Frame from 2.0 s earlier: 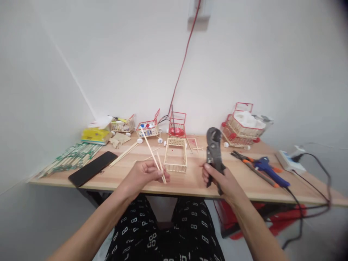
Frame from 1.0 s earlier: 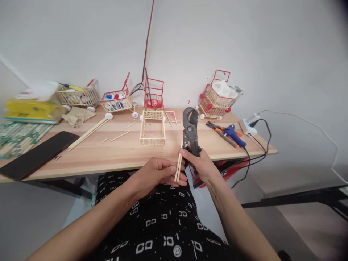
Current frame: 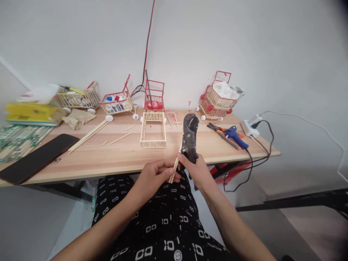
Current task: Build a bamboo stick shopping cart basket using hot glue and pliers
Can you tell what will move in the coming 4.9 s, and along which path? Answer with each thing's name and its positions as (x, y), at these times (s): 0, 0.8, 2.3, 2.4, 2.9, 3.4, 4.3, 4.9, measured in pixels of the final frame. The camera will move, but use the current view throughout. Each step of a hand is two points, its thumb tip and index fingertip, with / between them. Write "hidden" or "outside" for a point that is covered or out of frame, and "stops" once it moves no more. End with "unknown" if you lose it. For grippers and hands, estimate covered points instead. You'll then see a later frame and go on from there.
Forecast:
black cutting pliers: (190, 143) (199, 166) (195, 159) (195, 159) (194, 153) (191, 150) (188, 148) (186, 147)
bunch of bamboo sticks: (176, 166) (177, 153) (180, 156) (181, 156) (181, 153) (179, 150) (176, 147) (174, 146)
left hand: (179, 170)/(179, 168) (179, 161)/(178, 167) (184, 163)/(180, 170) (184, 163)/(180, 169) (181, 159)/(180, 164) (179, 156)/(179, 161) (177, 154)/(176, 158) (178, 153)/(175, 155)
right hand: (177, 154)/(180, 163) (207, 175)/(203, 183) (201, 168)/(208, 178) (201, 168)/(208, 178) (199, 159)/(211, 172) (195, 155)/(209, 165) (192, 152)/(205, 161) (190, 150)/(205, 161)

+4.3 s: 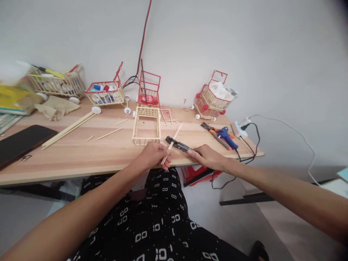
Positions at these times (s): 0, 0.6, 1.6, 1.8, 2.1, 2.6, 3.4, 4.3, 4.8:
black cutting pliers: (183, 147) (181, 145) (184, 143) (189, 144) (200, 138) (193, 150) (199, 139) (203, 136) (198, 113)
bunch of bamboo sticks: (171, 146) (169, 144) (166, 152) (166, 149) (167, 148) (173, 151) (176, 146) (175, 146) (165, 151)
left hand: (171, 153)/(170, 157) (173, 151)/(169, 154) (171, 151)/(169, 155) (173, 148)/(169, 153) (172, 148)/(169, 152) (178, 150)/(178, 153) (181, 149)/(179, 150) (181, 147)/(177, 149) (171, 152)/(167, 154)
right hand: (187, 151)/(198, 161) (185, 149)/(199, 160) (190, 143)/(199, 159) (195, 140)/(197, 159) (207, 136)/(198, 153) (203, 157)/(199, 171) (207, 143)/(197, 159) (212, 138)/(196, 151) (200, 121)/(202, 121)

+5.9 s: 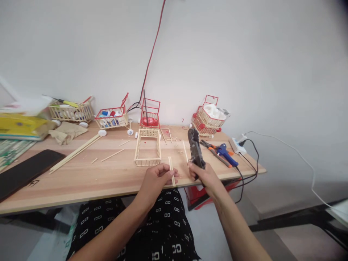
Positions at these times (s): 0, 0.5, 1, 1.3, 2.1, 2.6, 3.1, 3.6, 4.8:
black cutting pliers: (196, 150) (182, 161) (184, 161) (197, 156) (195, 156) (195, 155) (192, 156) (203, 153) (195, 162)
bunch of bamboo sticks: (172, 171) (173, 167) (176, 170) (177, 159) (175, 163) (176, 162) (184, 178) (185, 171) (182, 169)
short bamboo stick piece: (185, 152) (175, 165) (178, 168) (179, 156) hidden hidden hidden hidden hidden
left hand: (178, 170)/(175, 172) (179, 167)/(176, 169) (182, 167)/(177, 170) (183, 165)/(177, 164) (177, 164)/(181, 166) (179, 165)/(181, 169) (194, 182)/(189, 178) (185, 176)/(189, 178) (184, 171)/(185, 177)
right hand: (187, 160)/(191, 169) (177, 175)/(180, 178) (178, 175)/(181, 178) (189, 165)/(188, 169) (189, 163)/(186, 170) (189, 164)/(186, 169) (185, 168)/(187, 171) (191, 163)/(191, 164) (184, 166)/(184, 166)

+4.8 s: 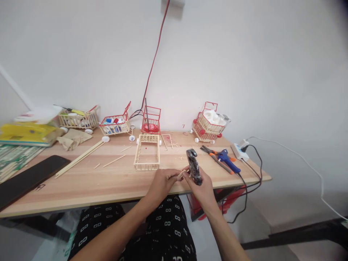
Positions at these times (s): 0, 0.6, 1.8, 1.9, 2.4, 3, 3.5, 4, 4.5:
black cutting pliers: (194, 168) (195, 162) (195, 164) (196, 163) (194, 164) (193, 165) (192, 163) (192, 159) (197, 185)
bunch of bamboo sticks: (181, 175) (179, 182) (182, 189) (183, 186) (182, 189) (182, 190) (179, 187) (174, 185) (173, 177)
left hand: (183, 177)/(185, 183) (182, 184)/(184, 190) (187, 206)/(184, 186) (184, 199)/(183, 186) (182, 203)/(180, 189) (183, 201)/(177, 193) (185, 186)/(185, 193) (181, 187)/(180, 196) (175, 185)/(174, 194)
right hand: (183, 173)/(184, 172) (182, 171)/(184, 173) (184, 173)/(186, 181) (184, 173)/(187, 180) (183, 173)/(186, 181) (182, 175)/(186, 182) (180, 174)/(186, 183) (184, 170)/(187, 180) (203, 189)/(198, 203)

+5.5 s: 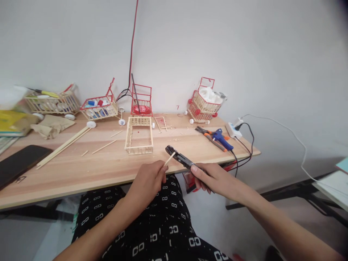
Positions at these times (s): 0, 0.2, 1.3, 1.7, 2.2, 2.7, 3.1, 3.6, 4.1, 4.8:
black cutting pliers: (185, 162) (185, 163) (185, 160) (189, 148) (178, 139) stops
bunch of bamboo sticks: (169, 159) (169, 161) (170, 157) (160, 159) (142, 129) (138, 133) (138, 133) (136, 133) (118, 123) (95, 146)
left hand: (167, 167)/(165, 182) (164, 170)/(164, 183) (161, 168)/(166, 173) (169, 160)/(169, 165) (139, 136)/(130, 136) (136, 137)/(130, 131) (135, 137)/(130, 132) (135, 138)/(129, 134) (121, 133)/(113, 134) (98, 149)/(96, 149)
right hand: (191, 169)/(198, 186) (192, 171)/(199, 184) (190, 166)/(200, 183) (193, 146)/(191, 165) (181, 136)/(177, 152) stops

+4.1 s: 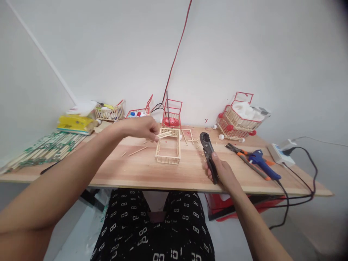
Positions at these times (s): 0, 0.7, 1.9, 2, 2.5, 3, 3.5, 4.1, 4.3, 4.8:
black cutting pliers: (209, 155) (210, 155) (212, 155) (212, 155) (212, 155) (212, 155) (213, 154) (208, 158) (209, 160) (218, 166)
bunch of bamboo sticks: (164, 135) (138, 150) stops
long bamboo stick: hidden hidden (120, 140) (120, 140) (143, 148) (134, 136) (129, 143) (168, 137) (182, 142) (192, 145)
left hand: (156, 141)/(150, 141) (134, 151)/(133, 151) (108, 149)/(109, 150) (106, 148)/(108, 149) (136, 155)/(135, 157) (132, 143)/(134, 146) (139, 154)/(139, 155) (187, 159)/(181, 157) (200, 162)/(194, 161) (207, 163)/(201, 165)
right hand: (213, 153)/(205, 168) (213, 154)/(206, 168) (216, 154)/(208, 168) (216, 154)/(208, 168) (216, 154)/(207, 166) (215, 154)/(207, 166) (216, 154)/(208, 167) (202, 166)/(195, 175) (200, 169)/(199, 187) (202, 172)/(199, 182)

